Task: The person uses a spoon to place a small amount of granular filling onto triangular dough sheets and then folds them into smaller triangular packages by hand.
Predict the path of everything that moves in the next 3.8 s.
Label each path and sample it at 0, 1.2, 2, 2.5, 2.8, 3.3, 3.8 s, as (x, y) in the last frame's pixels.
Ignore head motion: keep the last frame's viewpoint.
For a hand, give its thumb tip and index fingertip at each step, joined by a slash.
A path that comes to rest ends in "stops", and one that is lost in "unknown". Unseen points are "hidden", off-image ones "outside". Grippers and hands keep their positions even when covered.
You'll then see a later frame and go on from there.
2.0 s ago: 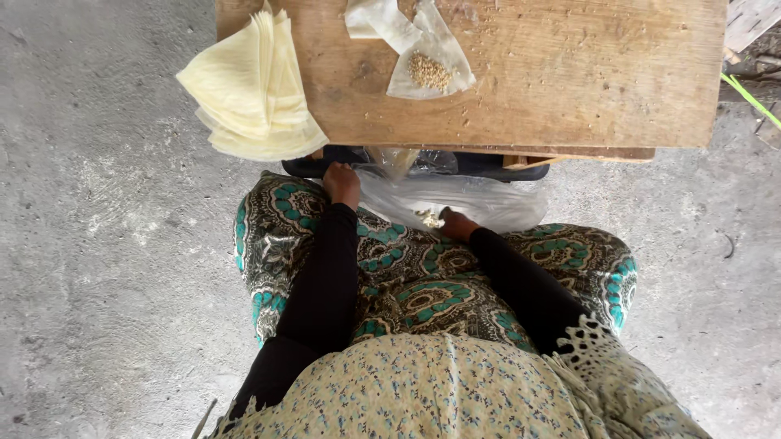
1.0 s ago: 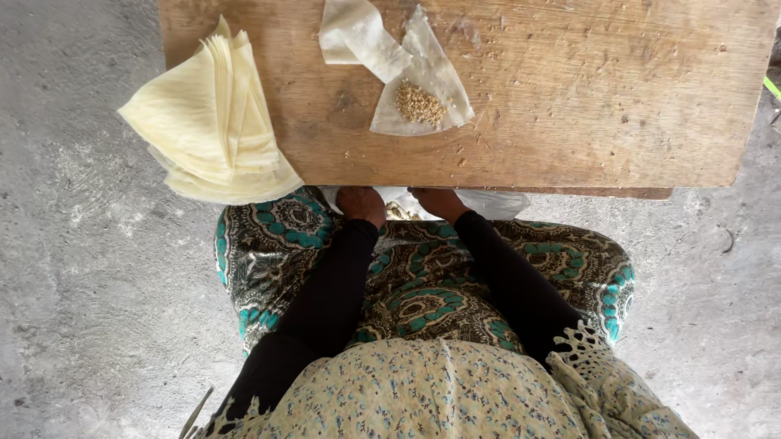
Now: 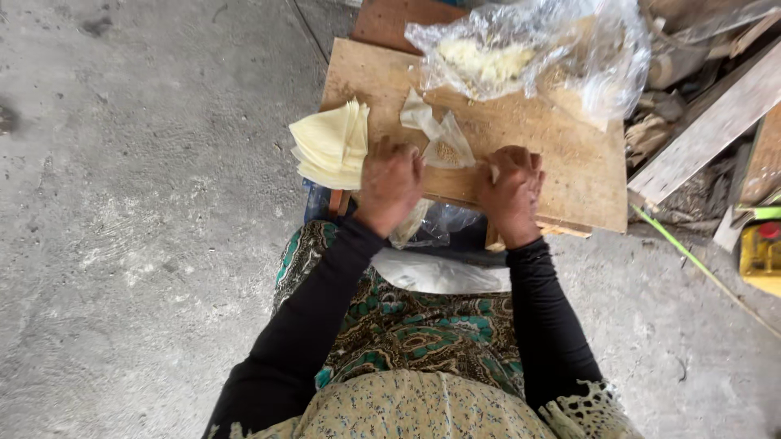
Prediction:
left hand: (423, 162)/(413, 164) (437, 152)/(436, 132) (441, 161)/(437, 160) (432, 160)/(430, 155) stops
right hand: (488, 167)/(489, 159) (468, 159)/(468, 149) (461, 155)/(459, 149) (454, 164)/(453, 154) (456, 161)/(453, 159) (458, 159)/(455, 157) (459, 169)/(453, 150)

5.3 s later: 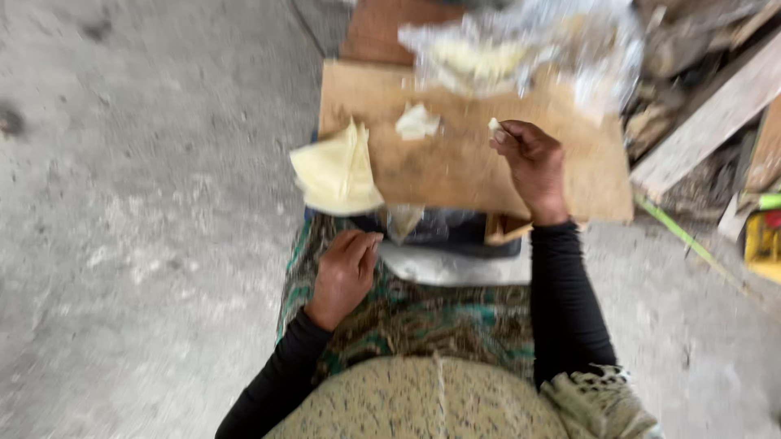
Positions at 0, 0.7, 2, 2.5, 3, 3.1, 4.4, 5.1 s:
triangular dough sheet with filling: (417, 122) (417, 122) (439, 148) (466, 161) (461, 175) (461, 176) (448, 176) (462, 177)
left hand: (377, 247)/(379, 236) (408, 283)/(398, 284) (426, 133)/(421, 127) (445, 137)/(448, 134) (438, 162)/(436, 151) (439, 167)/(443, 155) (440, 186)/(452, 178) (436, 184)/(443, 178)
right hand: (495, 146)/(497, 131) (444, 244)/(443, 238) (465, 143)/(465, 136) (481, 160)/(478, 155) (498, 155)/(485, 145) (500, 142)/(483, 130) (460, 176)/(461, 143) (627, 58)/(626, 47)

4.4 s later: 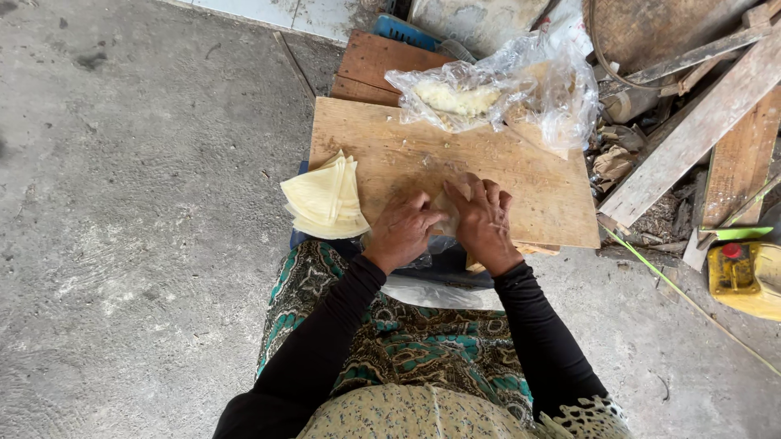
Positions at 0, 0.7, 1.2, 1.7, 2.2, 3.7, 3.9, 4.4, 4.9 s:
small plastic spoon: hidden hidden (559, 93) (564, 108) (579, 156) (594, 107) (572, 110) hidden hidden
left hand: (433, 224)/(444, 218) (430, 222)/(435, 216) (427, 216)/(432, 215) (426, 215)/(431, 214) (419, 206)/(424, 203) (418, 204)/(415, 204) (420, 201)/(415, 202) (431, 200)/(428, 199) (435, 207)/(437, 195)
right hand: (450, 216)/(451, 186) (590, 120)/(589, 111) (556, 112)/(554, 108) (590, 126)/(588, 125) (609, 186)/(609, 182) (617, 128)/(615, 123) (584, 121)/(587, 105) (461, 229)/(468, 222) (460, 223)/(464, 218)

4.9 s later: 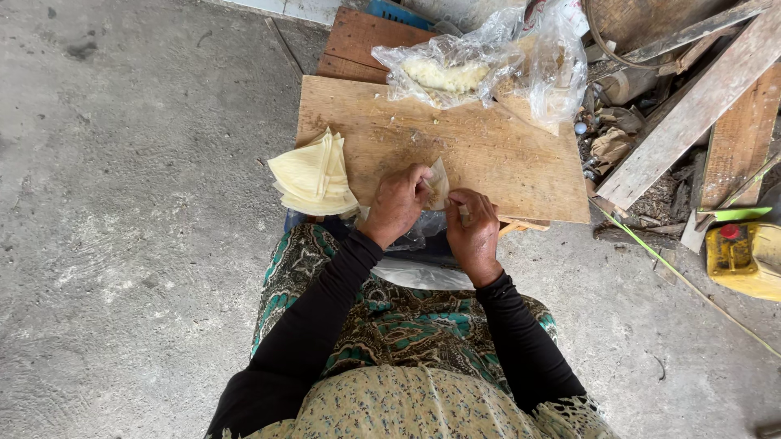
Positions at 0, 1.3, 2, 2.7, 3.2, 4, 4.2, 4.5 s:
triangular dough sheet with filling: (436, 187) (438, 184) (438, 183) (440, 181) (439, 177) (438, 158) (457, 163) (449, 271)
left hand: (424, 188)/(425, 175) (426, 200)/(425, 192) (426, 191)/(423, 189) (420, 190)/(422, 190) (424, 188)/(430, 169) (399, 259)/(400, 249) (411, 314)/(410, 292) (412, 327)/(400, 328)
right hand: (449, 203)/(453, 198) (447, 195)/(445, 188) (440, 196)/(443, 190) (445, 195)/(446, 188) (448, 196)/(448, 173) (445, 173)/(448, 151) (460, 169)/(464, 163) (460, 270)/(456, 259)

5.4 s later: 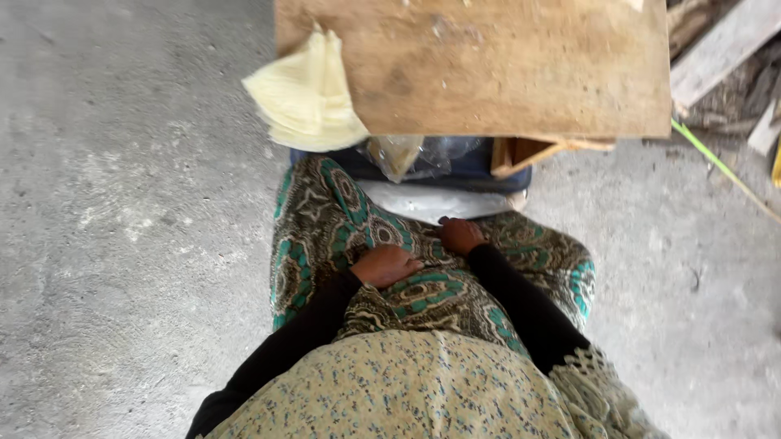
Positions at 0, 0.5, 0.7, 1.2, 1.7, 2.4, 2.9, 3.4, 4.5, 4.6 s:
small stack of triangular dough sheets: hidden hidden hidden (306, 89) (316, 74) (380, 220) (408, 246) (425, 272) (413, 237) (409, 234)
left hand: (419, 266)/(399, 271) (431, 255)/(421, 252) (429, 251)/(426, 249) (423, 244)/(424, 244) (420, 239)/(423, 238) (344, 203)/(376, 198) (366, 225)/(400, 217) (410, 246)/(426, 234) (381, 234)/(411, 225) (382, 237)/(410, 227)
right hand: (441, 233)/(441, 231) (397, 195)/(391, 183) (341, 143)/(332, 119) (341, 142)/(314, 113) (344, 73)/(334, 63) (401, 262)/(390, 240) (428, 244)/(413, 207) (444, 242)/(440, 198) (422, 264)/(430, 246) (418, 259)/(424, 241)

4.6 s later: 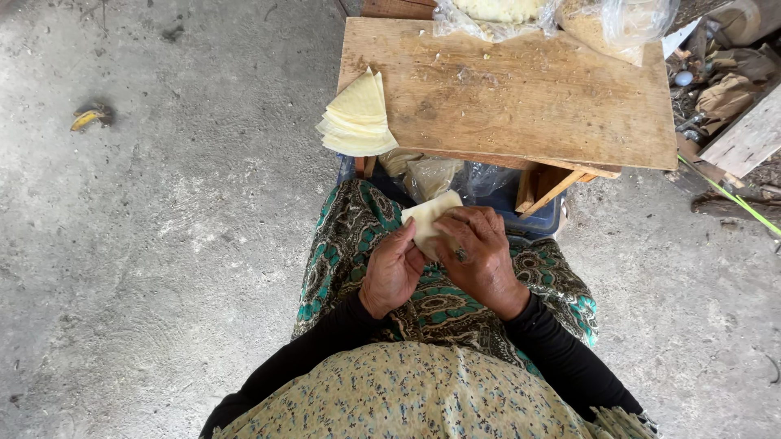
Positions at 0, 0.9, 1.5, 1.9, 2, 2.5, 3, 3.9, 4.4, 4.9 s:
small stack of triangular dough sheets: (430, 219) (414, 230) (421, 220) (428, 238) (428, 246) (423, 247) (424, 248) (433, 234) (422, 218) (423, 217)
creased triangular dough sheet: hidden (431, 72) (422, 89) (421, 88) (422, 79) (425, 69) (427, 92) (431, 87) stops
left hand: (406, 222)/(432, 217) (400, 227)/(411, 220) (400, 217)/(422, 214) (409, 228)/(425, 227) (410, 232)/(425, 232) (408, 233)/(419, 233) (409, 232)/(419, 232) (408, 217)/(423, 224) (387, 205)/(415, 204) (397, 212)/(422, 209)
right hand: (436, 241)/(441, 223) (457, 102)/(451, 84) (420, 235)/(425, 212) (431, 118)/(428, 107) (418, 109)/(415, 94) (441, 52)/(428, 38) (458, 110)/(456, 96) (448, 222)/(446, 214) (454, 235)/(443, 226) (422, 243)/(427, 228)

